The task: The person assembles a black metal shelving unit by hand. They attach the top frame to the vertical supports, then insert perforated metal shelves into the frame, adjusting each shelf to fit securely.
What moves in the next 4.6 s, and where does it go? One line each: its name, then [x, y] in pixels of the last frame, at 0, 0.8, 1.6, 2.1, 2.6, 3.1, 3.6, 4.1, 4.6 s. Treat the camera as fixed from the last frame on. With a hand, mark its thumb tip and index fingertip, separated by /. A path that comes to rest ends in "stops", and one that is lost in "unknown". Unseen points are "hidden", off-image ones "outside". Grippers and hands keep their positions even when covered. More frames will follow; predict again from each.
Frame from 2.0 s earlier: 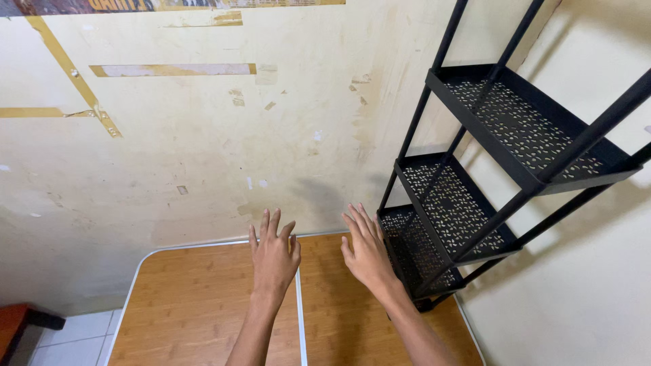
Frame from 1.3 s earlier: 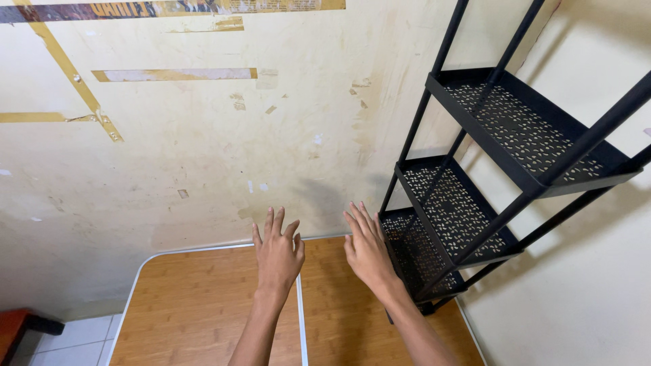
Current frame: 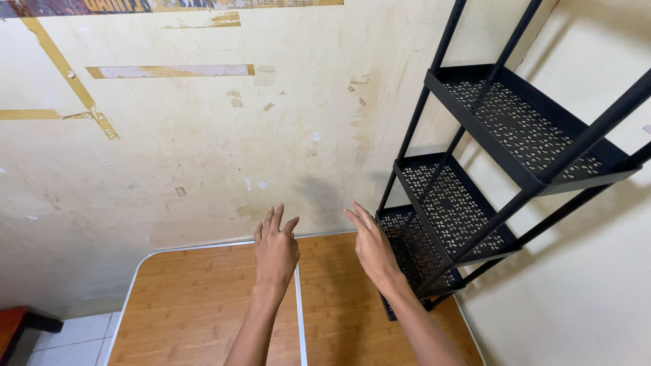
black tiered shelving rack: [455, 206] [455, 206] [455, 206] [452, 206] [441, 206] [413, 203] [380, 204] [347, 207] [339, 202]
left hand: [286, 235]/[294, 218] [314, 228]/[316, 213] [434, 201]/[438, 192] [513, 155]/[525, 132] [507, 148]/[514, 134] [400, 91]/[367, 56] [354, 105]/[352, 102] [309, 133]/[302, 128] [302, 145]/[287, 118]
right hand: [361, 233]/[349, 211] [375, 227]/[377, 208] [529, 245]/[585, 248] [582, 181]/[588, 173] [599, 190]/[600, 181] [595, 185]/[583, 176] [586, 178]/[563, 164] [522, 144]/[505, 128] [499, 131]/[492, 110]

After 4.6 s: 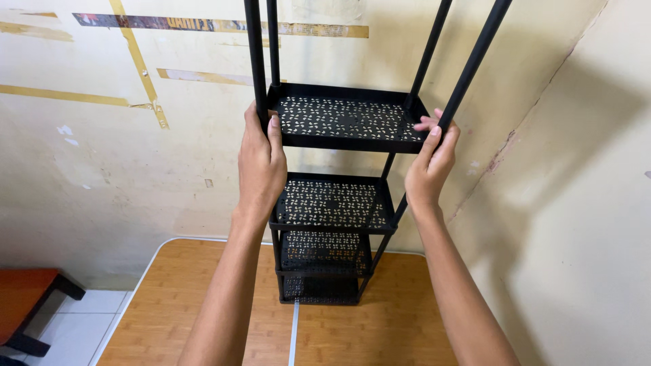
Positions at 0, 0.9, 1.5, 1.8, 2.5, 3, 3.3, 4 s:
left hand: [271, 117]/[265, 99] [258, 94]/[264, 97] [274, 96]/[278, 99] [274, 95]/[275, 97] outside outside outside/[301, 5] outside/[300, 12]
right hand: [437, 127]/[435, 111] [434, 115]/[464, 92] [439, 120]/[468, 99] [428, 127]/[463, 100] outside outside outside outside

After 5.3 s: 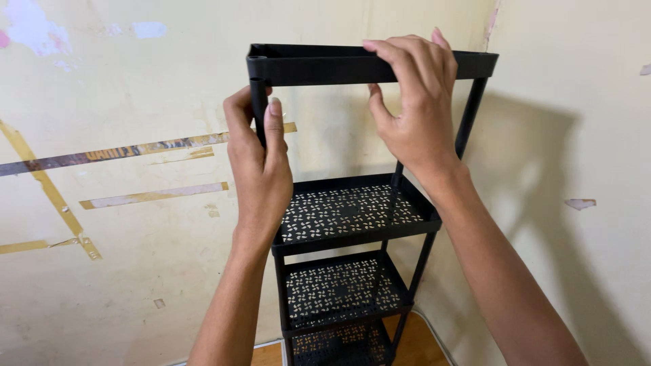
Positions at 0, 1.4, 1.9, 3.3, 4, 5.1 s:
black tiered shelving rack: [342, 289] [417, 294] [402, 298] [413, 296] [382, 300] [353, 291]
black perforated shelf tray: [368, 64] [388, 53] [387, 61] stops
left hand: [272, 102]/[267, 92] [356, 121]/[346, 82] [417, 76]/[409, 50] [432, 81]/[419, 56] [279, 161]/[264, 131] [282, 178]/[285, 182]
right hand: [374, 84]/[371, 53] [497, 75]/[512, 41] [486, 79]/[471, 86] [514, 69]/[469, 107] [485, 133]/[452, 157] [316, 101]/[318, 46]

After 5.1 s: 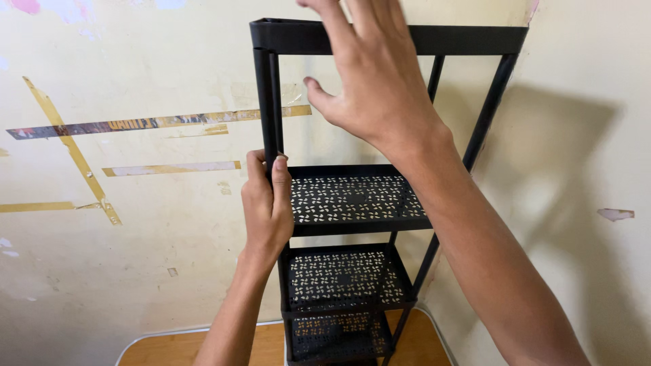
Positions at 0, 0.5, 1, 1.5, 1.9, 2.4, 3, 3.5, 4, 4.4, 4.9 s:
black tiered shelving rack: [344, 279] [325, 277] [324, 272] [312, 267] [308, 265] [314, 268] [345, 283] [367, 283] [380, 281] [380, 281] [401, 273]
black perforated shelf tray: [392, 38] [395, 36] [389, 35] [387, 41] [385, 43] [386, 38] [389, 40] [406, 34] [377, 36] [364, 36] [366, 26]
left hand: [278, 158]/[283, 163] [259, 69]/[249, 50] [263, 42]/[283, 60] [256, 35]/[277, 59] [255, 30]/[281, 61] [244, 24]/[243, 6] [287, 63]/[284, 23] [293, 49]/[300, 2] [394, 93]/[403, 81] [445, 80]/[435, 68] [450, 53]/[449, 49]
right hand: [316, 78]/[317, 15] [284, 50]/[304, 37] [277, 37]/[292, 31] [288, 41]/[301, 45] [279, 50]/[309, 50] [285, 52]/[293, 35] [386, 60]/[379, 31] [496, 56]/[527, 33] [532, 61]/[515, 26] [470, 52]/[475, 32] [483, 46]/[477, 32]

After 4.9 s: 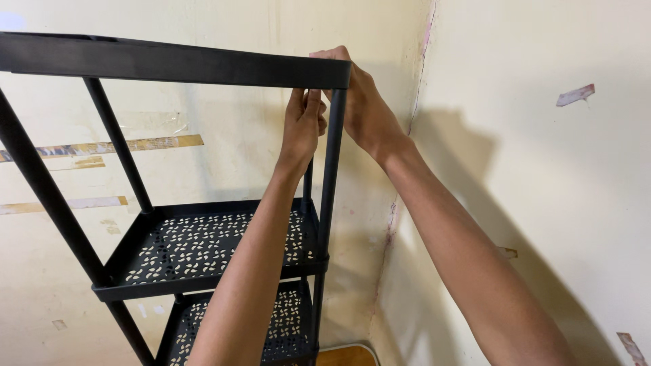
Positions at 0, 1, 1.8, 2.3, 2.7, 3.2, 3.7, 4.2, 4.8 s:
black perforated shelf tray: [178, 62] [187, 55] [182, 54] [189, 55] [200, 49] [192, 61] [210, 68] [195, 24] [203, 22]
left hand: [316, 85]/[324, 80] [308, 82]/[328, 90] [309, 85]/[324, 81] [302, 83]/[321, 104] [305, 79]/[328, 91] [311, 87]/[312, 76] [306, 84]/[319, 98] [313, 84]/[316, 90] [324, 81]/[327, 98]
right hand: [319, 79]/[314, 66] [316, 74]/[316, 64] [313, 87]/[319, 76] [318, 85]/[318, 70] [325, 82]/[328, 76] [310, 79]/[310, 60] [316, 82]/[320, 72] [309, 72]/[311, 67] [326, 61]/[340, 59]

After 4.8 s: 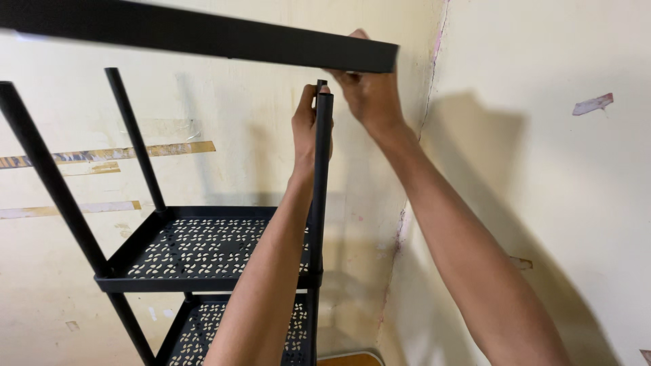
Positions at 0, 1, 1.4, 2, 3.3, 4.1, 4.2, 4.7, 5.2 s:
black tiered shelving rack: [295, 327] [260, 344] stops
black perforated shelf tray: [214, 35] [217, 69] [204, 91] [159, 116] [10, 322] [47, 363] [53, 364] outside outside
left hand: [326, 87]/[330, 103] [219, 125]/[179, 87] [170, 106]/[168, 91] [96, 148]/[111, 152] outside outside outside outside outside
right hand: [329, 68]/[342, 66] [340, 78]/[329, 73] [329, 93]/[321, 66] [312, 90]/[322, 92] [87, 273]/[59, 207] [98, 364]/[126, 315] [103, 362]/[129, 315] outside/[149, 359] outside

